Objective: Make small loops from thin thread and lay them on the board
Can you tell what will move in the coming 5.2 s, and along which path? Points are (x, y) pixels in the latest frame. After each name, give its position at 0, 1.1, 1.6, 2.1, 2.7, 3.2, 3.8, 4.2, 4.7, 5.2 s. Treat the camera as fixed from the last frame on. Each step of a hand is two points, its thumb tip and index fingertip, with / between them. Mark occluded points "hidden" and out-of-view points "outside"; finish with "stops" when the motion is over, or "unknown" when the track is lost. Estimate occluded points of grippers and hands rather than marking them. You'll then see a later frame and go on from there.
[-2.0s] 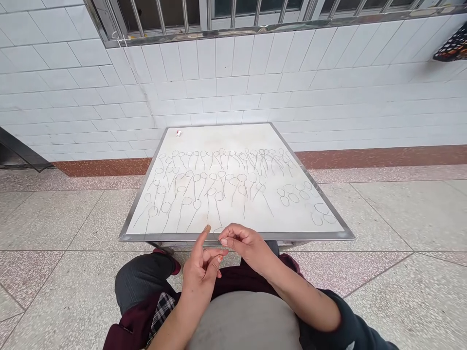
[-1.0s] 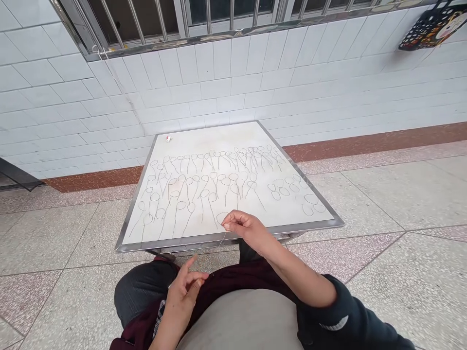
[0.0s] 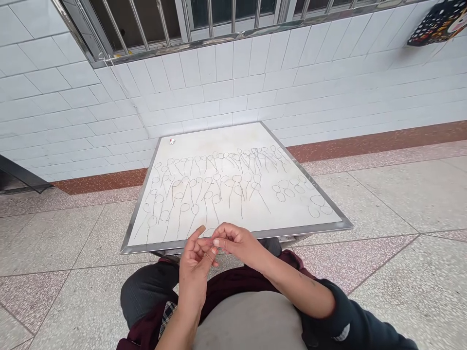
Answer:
thin wire loop with twisted stem: (211, 239) (211, 242) (204, 237) (203, 240) (200, 243) (197, 244) (194, 247) (204, 240) (205, 239) (230, 215)
left hand: (216, 246)/(205, 228) (219, 245)/(208, 228) (208, 235)/(198, 224) (207, 240)/(196, 225) (203, 242)/(190, 229) (199, 244)/(187, 232) (193, 240)/(180, 228) (205, 235)/(185, 219) (206, 233)/(193, 221) (213, 245)/(207, 234)
right hand: (214, 239)/(215, 242) (216, 236)/(213, 240) (210, 243)/(210, 248) (208, 250)/(211, 251) (207, 254)/(207, 258) (209, 254)/(204, 257) (211, 257)/(208, 260) (215, 247)/(213, 251) (213, 248)/(214, 252) (233, 219)/(231, 222)

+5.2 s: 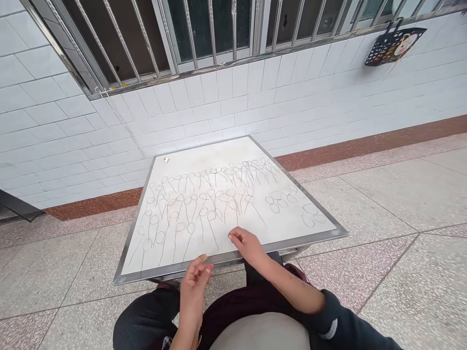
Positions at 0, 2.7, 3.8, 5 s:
thin wire loop with twisted stem: (227, 233) (222, 215) stops
thin wire loop with twisted stem: hidden (258, 214) (213, 259) (215, 254)
right hand: (230, 237)/(229, 241) (268, 213)/(267, 219) (231, 271)/(231, 270) (228, 260)/(224, 263)

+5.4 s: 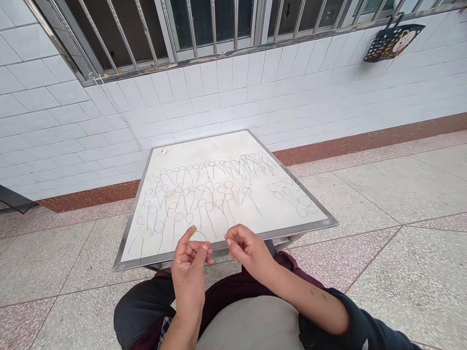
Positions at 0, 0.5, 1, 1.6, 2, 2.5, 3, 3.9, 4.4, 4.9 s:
thin wire loop with twisted stem: (205, 240) (196, 239) (188, 237) (191, 235) (185, 235) (210, 241) (214, 242) (213, 243) (211, 249) (205, 251)
left hand: (204, 243)/(194, 228) (197, 241)/(186, 227) (190, 238)/(180, 226) (193, 235)/(181, 223) (189, 237)/(175, 223) (217, 250)/(204, 228) (215, 250)/(210, 233) (218, 251)/(211, 233) (212, 251)/(207, 234) (210, 250)/(200, 231)
right hand: (228, 241)/(228, 242) (226, 253)/(223, 251) (228, 264)/(216, 262) (216, 258)/(213, 257) (220, 267)/(209, 257) (215, 245)/(213, 247) (218, 243)/(215, 243) (219, 247)/(217, 247) (216, 250)/(215, 251) (211, 255)/(211, 254)

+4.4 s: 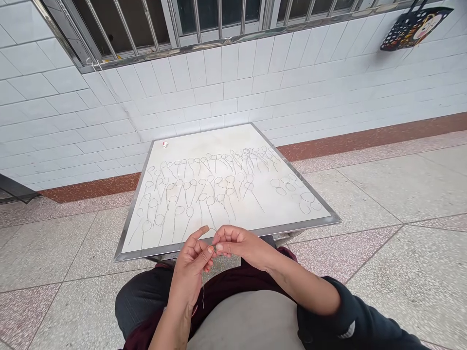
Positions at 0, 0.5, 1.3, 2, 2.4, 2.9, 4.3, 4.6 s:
thin wire loop with twisted stem: (211, 243) (206, 245) (216, 230) (226, 209) (225, 211) (212, 226) (195, 239) (205, 231)
left hand: (213, 245)/(208, 229) (210, 244)/(201, 225) (214, 250)/(212, 233) (216, 259)/(216, 245) (213, 262)/(203, 240) (211, 246)/(199, 226) (191, 236)/(177, 226) (201, 225)/(183, 212)
right hand: (217, 245)/(215, 245) (211, 249)/(211, 248) (216, 236)/(219, 238) (225, 215)/(227, 215) (224, 217)/(227, 217) (217, 222)/(214, 228) (210, 255)/(207, 254) (220, 239)/(217, 241)

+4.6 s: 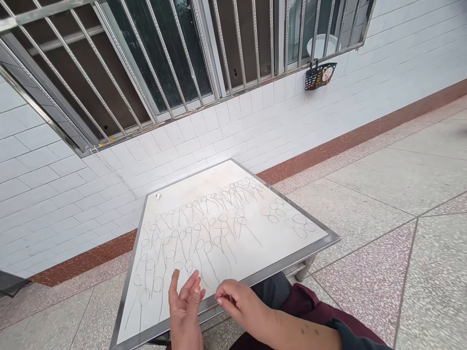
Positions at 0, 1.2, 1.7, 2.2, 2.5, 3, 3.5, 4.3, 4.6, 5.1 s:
thin wire loop with twisted stem: (205, 291) (246, 228) (240, 229) stops
thin wire loop: hidden hidden (273, 218) (254, 229) (225, 263) (204, 268) (211, 278) (194, 293) (196, 291) (188, 292)
right hand: (222, 298)/(219, 301) (258, 235)/(254, 233) (277, 222)/(275, 224) (261, 227)/(260, 233) (236, 255)/(239, 261) (219, 276)/(217, 274) (224, 285)/(218, 283) (226, 305)/(218, 292) (223, 305)/(217, 306) (231, 307)/(221, 309)

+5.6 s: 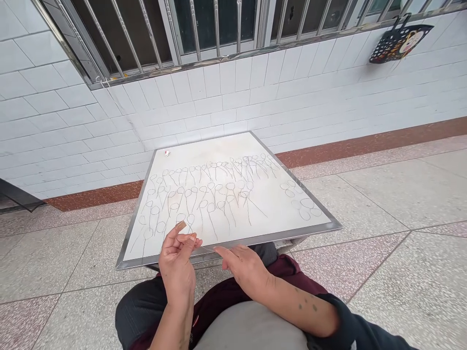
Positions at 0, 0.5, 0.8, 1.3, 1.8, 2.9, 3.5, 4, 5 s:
thin wire loop: (190, 233) (202, 234) (203, 235) (215, 239) (212, 241) (219, 245) (225, 245) (238, 234) (229, 242)
left hand: (192, 234)/(183, 223) (206, 238)/(195, 225) (207, 239)/(196, 225) (222, 248)/(207, 225) (219, 248)/(208, 229) (224, 255)/(221, 233) (229, 256)/(223, 236) (226, 267)/(222, 247) (226, 258)/(221, 237)
right hand: (231, 259)/(214, 252) (214, 251)/(214, 251) (219, 256)/(216, 260) (222, 241)/(219, 243) (220, 247)/(216, 246) (222, 250)/(220, 255) (227, 244)/(223, 246) (237, 228)/(236, 229) (230, 242)/(227, 244)

